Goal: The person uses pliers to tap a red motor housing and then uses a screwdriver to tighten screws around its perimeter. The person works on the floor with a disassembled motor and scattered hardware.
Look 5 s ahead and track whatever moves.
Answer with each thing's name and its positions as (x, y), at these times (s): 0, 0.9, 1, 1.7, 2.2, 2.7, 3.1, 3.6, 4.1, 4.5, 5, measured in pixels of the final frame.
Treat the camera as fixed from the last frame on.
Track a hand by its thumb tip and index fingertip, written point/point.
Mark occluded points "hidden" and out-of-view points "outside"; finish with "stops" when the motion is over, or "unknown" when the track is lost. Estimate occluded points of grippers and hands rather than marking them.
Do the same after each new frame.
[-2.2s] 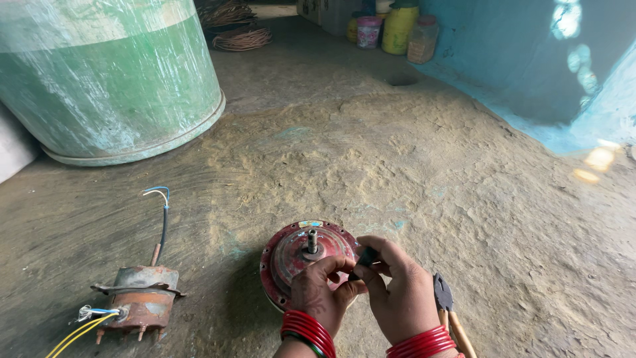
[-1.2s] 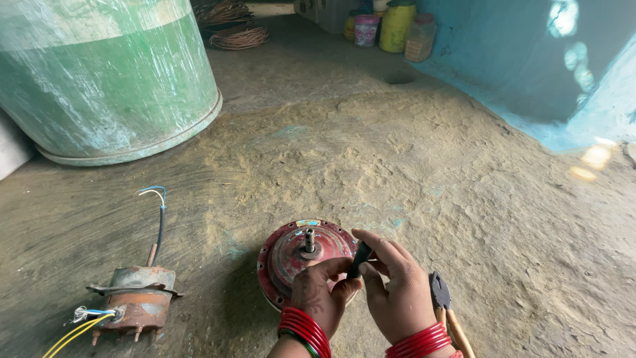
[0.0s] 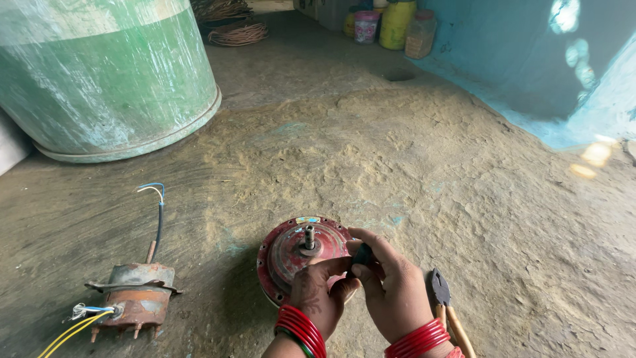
left hand: (357, 282)/(361, 267) (358, 285)/(352, 261) (357, 281)/(356, 259) (358, 279)/(358, 270) (318, 291)/(279, 255) (325, 323)/(277, 272) (328, 320)/(278, 271) (331, 319)/(281, 268) (329, 321)/(280, 273) (349, 306)/(328, 279) (352, 295)/(342, 290)
right hand: (357, 268)/(352, 228) (359, 266)/(360, 233) (359, 264)/(360, 230) (354, 264)/(359, 232) (363, 263)/(358, 227) (362, 261)/(379, 226) (376, 262)/(375, 223) (370, 260)/(384, 234) (364, 264)/(370, 220) (365, 264)/(367, 223) (354, 262)/(366, 224)

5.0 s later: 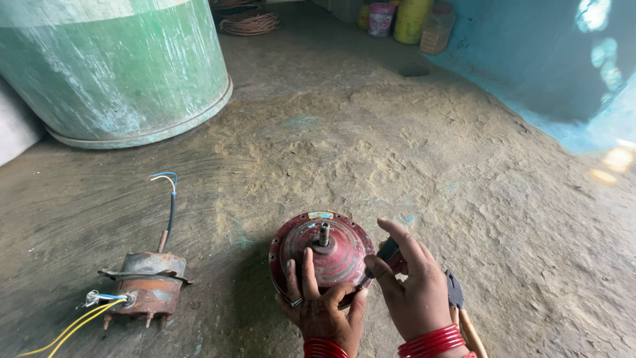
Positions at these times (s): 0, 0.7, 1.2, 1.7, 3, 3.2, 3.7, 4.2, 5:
right hand: (370, 262)/(385, 223) (374, 260)/(380, 226) (373, 261)/(382, 228) (360, 268)/(374, 247) (373, 262)/(388, 227) (373, 260)/(376, 228) (379, 258)/(379, 227) stops

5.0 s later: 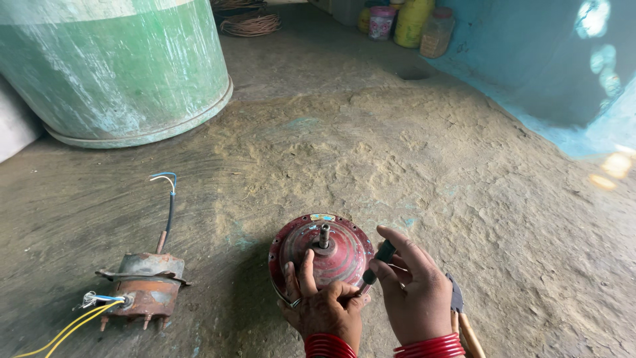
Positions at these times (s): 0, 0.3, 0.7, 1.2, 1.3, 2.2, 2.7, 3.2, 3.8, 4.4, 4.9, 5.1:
left hand: (365, 299)/(354, 292) (370, 311)/(359, 280) (363, 299)/(357, 289) (368, 298)/(349, 296) (368, 299)/(346, 289) (368, 294)/(352, 289) (366, 297)/(352, 288) (370, 302)/(356, 283) (369, 303)/(353, 284) (369, 305)/(354, 279) (363, 300)/(357, 284) (366, 296)/(351, 285)
right hand: (376, 265)/(383, 231) (381, 267)/(379, 233) (374, 266)/(377, 232) (361, 270)/(378, 249) (366, 266)/(382, 245) (374, 267)/(383, 228) (374, 267)/(382, 225) (374, 268)/(382, 225) (373, 268)/(380, 227) (375, 268)/(383, 227) (373, 267)/(382, 227) (369, 268)/(380, 228)

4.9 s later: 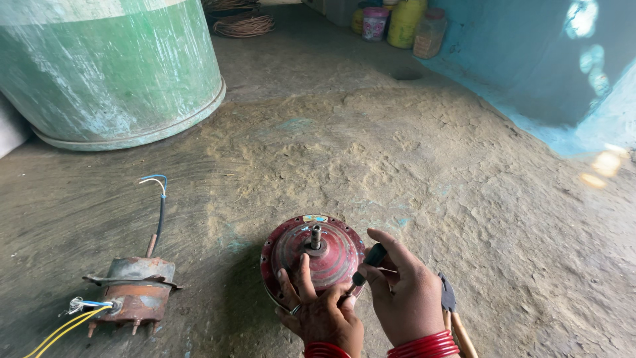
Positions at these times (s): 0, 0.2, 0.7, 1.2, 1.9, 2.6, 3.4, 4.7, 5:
left hand: (355, 301)/(349, 285) (359, 297)/(344, 287) (364, 292)/(352, 282) (365, 294)/(355, 274) (350, 281)/(357, 270) (317, 333)/(288, 284) (320, 328)/(289, 275) (319, 332)/(290, 273) (322, 335)/(287, 276)
right hand: (364, 268)/(373, 227) (360, 269)/(371, 229) (350, 273)/(371, 259) (357, 273)/(370, 245) (357, 268)/(369, 246) (366, 270)/(366, 235) (355, 275)/(376, 227) (364, 272)/(365, 231) (364, 269)/(366, 231)

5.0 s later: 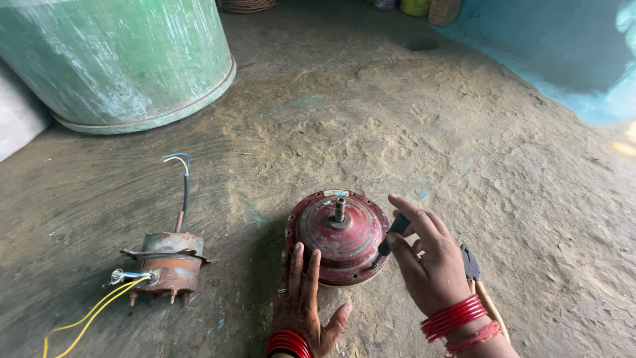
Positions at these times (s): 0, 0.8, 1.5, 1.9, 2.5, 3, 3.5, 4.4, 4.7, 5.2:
left hand: (347, 304)/(311, 249) (332, 311)/(310, 251) (331, 307)/(309, 250) stops
right hand: (391, 239)/(393, 201) (390, 244)/(397, 205) (396, 242)/(397, 206) (398, 242)/(399, 205) (397, 246)/(397, 207) (403, 242)/(402, 203) (393, 245)/(395, 209) (396, 243)/(397, 207) (397, 244)/(402, 206) (404, 244)/(405, 205)

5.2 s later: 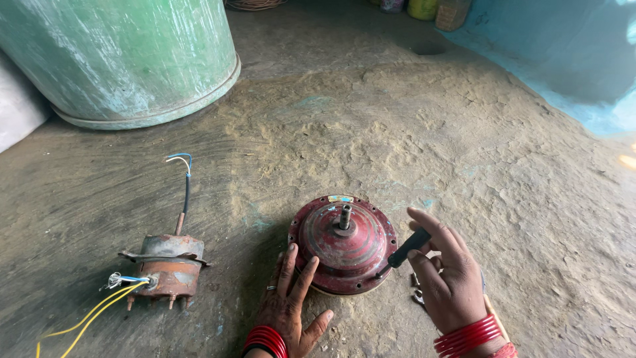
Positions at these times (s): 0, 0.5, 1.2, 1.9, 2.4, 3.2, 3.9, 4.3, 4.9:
right hand: (412, 254)/(414, 214) (407, 255)/(406, 216) (400, 251)/(405, 216) (408, 252)/(408, 215) (404, 252)/(405, 217) (408, 255)/(409, 219) (396, 252)/(404, 220) (396, 252)/(403, 222) (403, 253)/(408, 217)

